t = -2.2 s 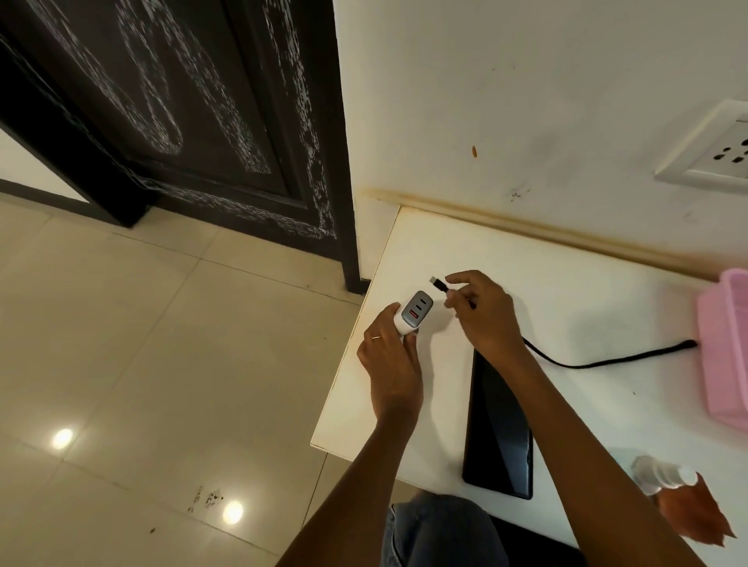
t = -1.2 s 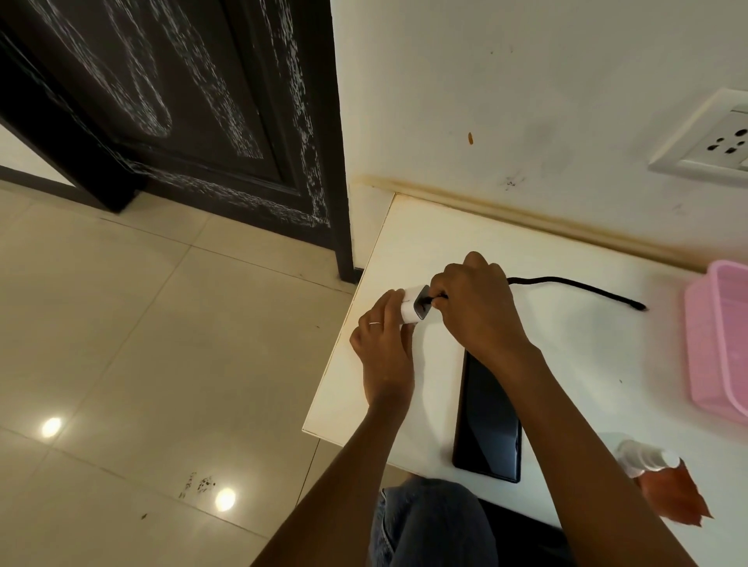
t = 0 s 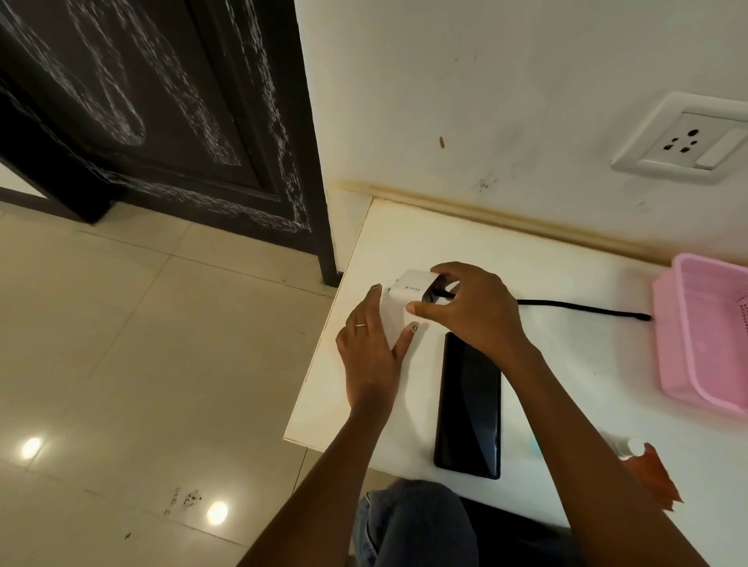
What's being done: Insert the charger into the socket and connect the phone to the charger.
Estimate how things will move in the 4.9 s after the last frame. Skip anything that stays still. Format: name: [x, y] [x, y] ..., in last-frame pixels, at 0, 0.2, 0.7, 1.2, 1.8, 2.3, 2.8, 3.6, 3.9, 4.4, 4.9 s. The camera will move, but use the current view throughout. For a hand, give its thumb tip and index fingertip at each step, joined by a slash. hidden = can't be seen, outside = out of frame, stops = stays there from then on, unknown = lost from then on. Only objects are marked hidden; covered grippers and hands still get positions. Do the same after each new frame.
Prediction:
white charger adapter: [416, 288] [459, 249] [678, 191] [686, 185] [693, 169] [689, 165] stops
black charging cable: [549, 303] [581, 298] [694, 229] [697, 218] [707, 197] [710, 224] [713, 251] outside outside [623, 392] [568, 335]
left hand: [415, 319]/[376, 286] [417, 318]/[383, 290] [409, 330]/[384, 305] [412, 328]/[388, 308] [416, 326]/[393, 308] [414, 322]/[393, 308] [413, 326]/[391, 309] [459, 387]/[451, 370] [488, 397]/[479, 377] [478, 401]/[469, 384] [445, 400]/[462, 414]
right hand: [405, 302]/[430, 267] [447, 263]/[481, 234] [664, 196]/[717, 203] [662, 194]/[719, 198] [666, 169]/[723, 182] [664, 162]/[724, 176] [700, 252]/[697, 255] outside outside [574, 454]/[550, 448] [511, 443]/[513, 413]

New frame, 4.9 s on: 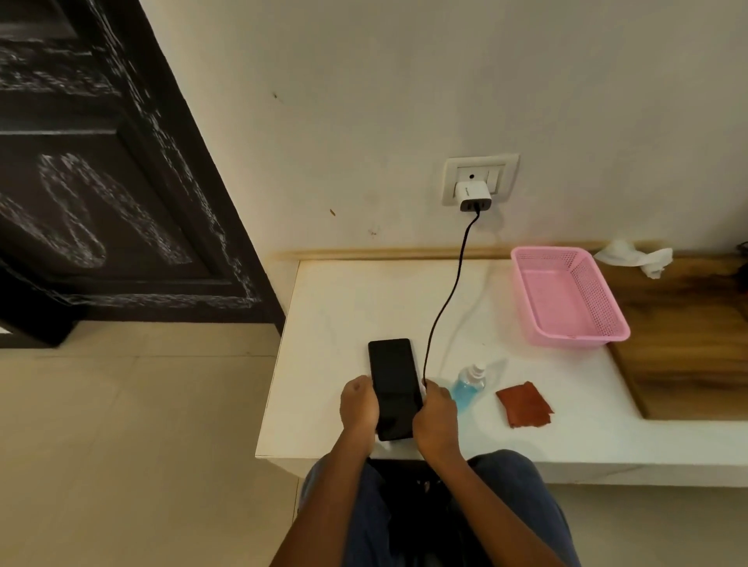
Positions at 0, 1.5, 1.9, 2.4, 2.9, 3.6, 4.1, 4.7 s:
black charging cable: [439, 316] [389, 266] [396, 270] [392, 264] [400, 272] [398, 269] [391, 267] [401, 272]
black smartphone: [395, 388] [347, 321] [343, 321] [339, 318] [340, 318] [347, 317] [345, 314] [339, 311]
left hand: [369, 386]/[382, 392] [327, 312]/[345, 302] [320, 313]/[352, 306] [311, 311]/[342, 304] [311, 310]/[352, 307] [326, 310]/[352, 306] [322, 313]/[351, 305] [313, 314]/[347, 299]
right hand: [423, 404]/[422, 383] [409, 324]/[384, 352] [383, 315]/[369, 329] [358, 336]/[359, 328] [357, 341]/[356, 336] [361, 341]/[360, 334] [350, 340]/[359, 330] [352, 338]/[352, 353]

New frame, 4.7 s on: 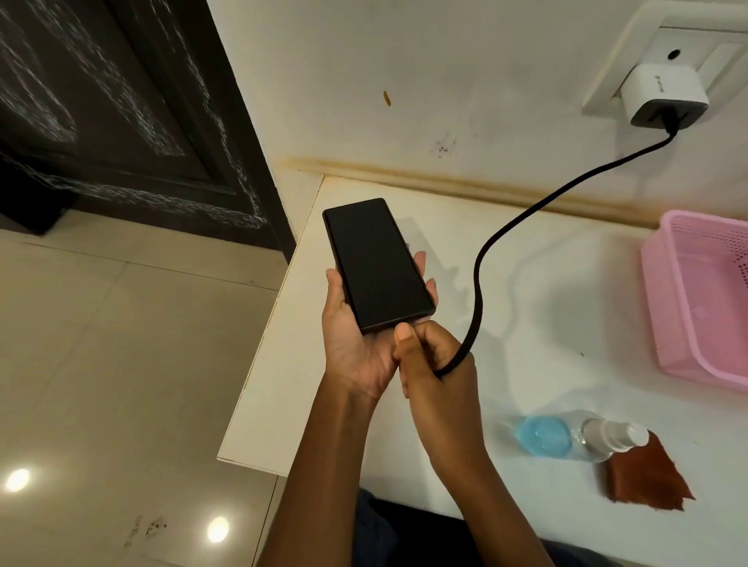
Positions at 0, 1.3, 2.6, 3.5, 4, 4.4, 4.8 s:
black charging cable: [514, 222] [568, 296] [567, 314] [583, 318] stops
black smartphone: [378, 264] [399, 278] [434, 281] [450, 283] stops
left hand: [339, 265]/[396, 250] [365, 278]/[409, 258] [396, 274]/[441, 257] [412, 276]/[460, 262] [414, 276]/[465, 262] [420, 275]/[468, 262] [419, 274]/[462, 261]
right hand: [401, 323]/[398, 351] [654, 147]/[632, 184] [674, 117]/[665, 141] [697, 162]/[736, 92] [650, 207]/[676, 99] [656, 205]/[676, 103] [647, 208]/[670, 110]

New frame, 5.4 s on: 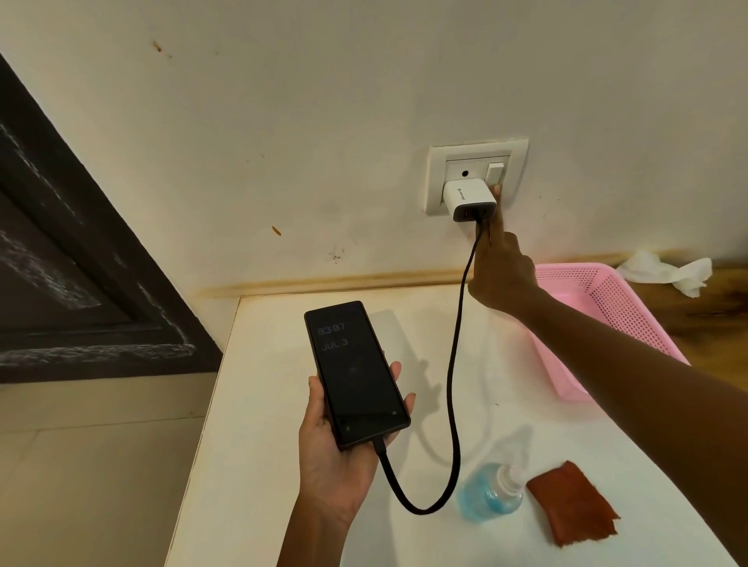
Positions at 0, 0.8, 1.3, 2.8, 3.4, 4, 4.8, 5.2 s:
black charging cable: [450, 386] [450, 386] [499, 385] [539, 291] [539, 319] [527, 321] [538, 324] [538, 324]
black smartphone: [355, 373] [346, 372] [322, 376] [348, 388] [354, 387] [362, 381] stops
left hand: [324, 375]/[361, 349] [313, 375]/[349, 348] [290, 385]/[331, 364] [343, 404]/[335, 400] [365, 411]/[342, 403] [372, 409]/[338, 398] [414, 486]/[400, 445] [429, 485]/[406, 445]
right hand: [488, 276]/[483, 210] [475, 275]/[475, 268] [464, 328]/[454, 327] [550, 256]/[545, 245] [540, 337]/[561, 309] [492, 357]/[501, 338] [588, 469]/[596, 452] [561, 487]/[575, 468]

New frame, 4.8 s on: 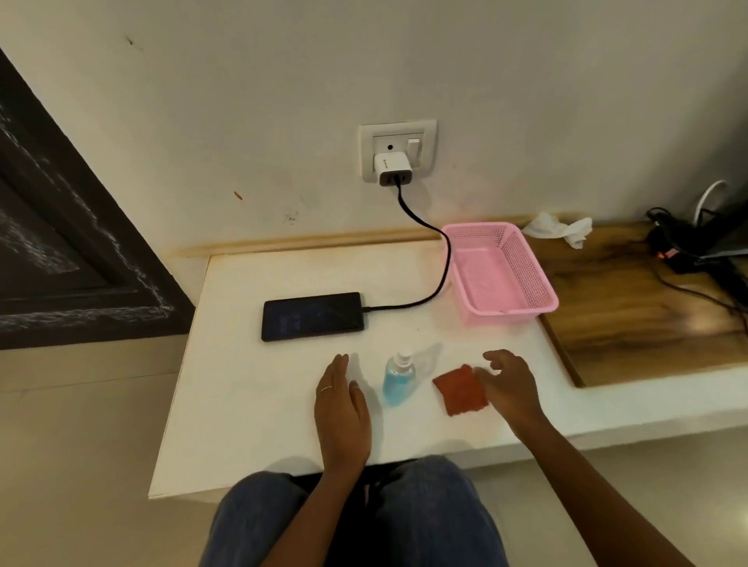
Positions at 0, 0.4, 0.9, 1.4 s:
reddish-brown cloth: [460, 390] [460, 389] [493, 325] [490, 298]
right hand: [474, 366]/[484, 356] [459, 383]/[472, 371] [500, 318]/[506, 308] [507, 280]/[510, 274]

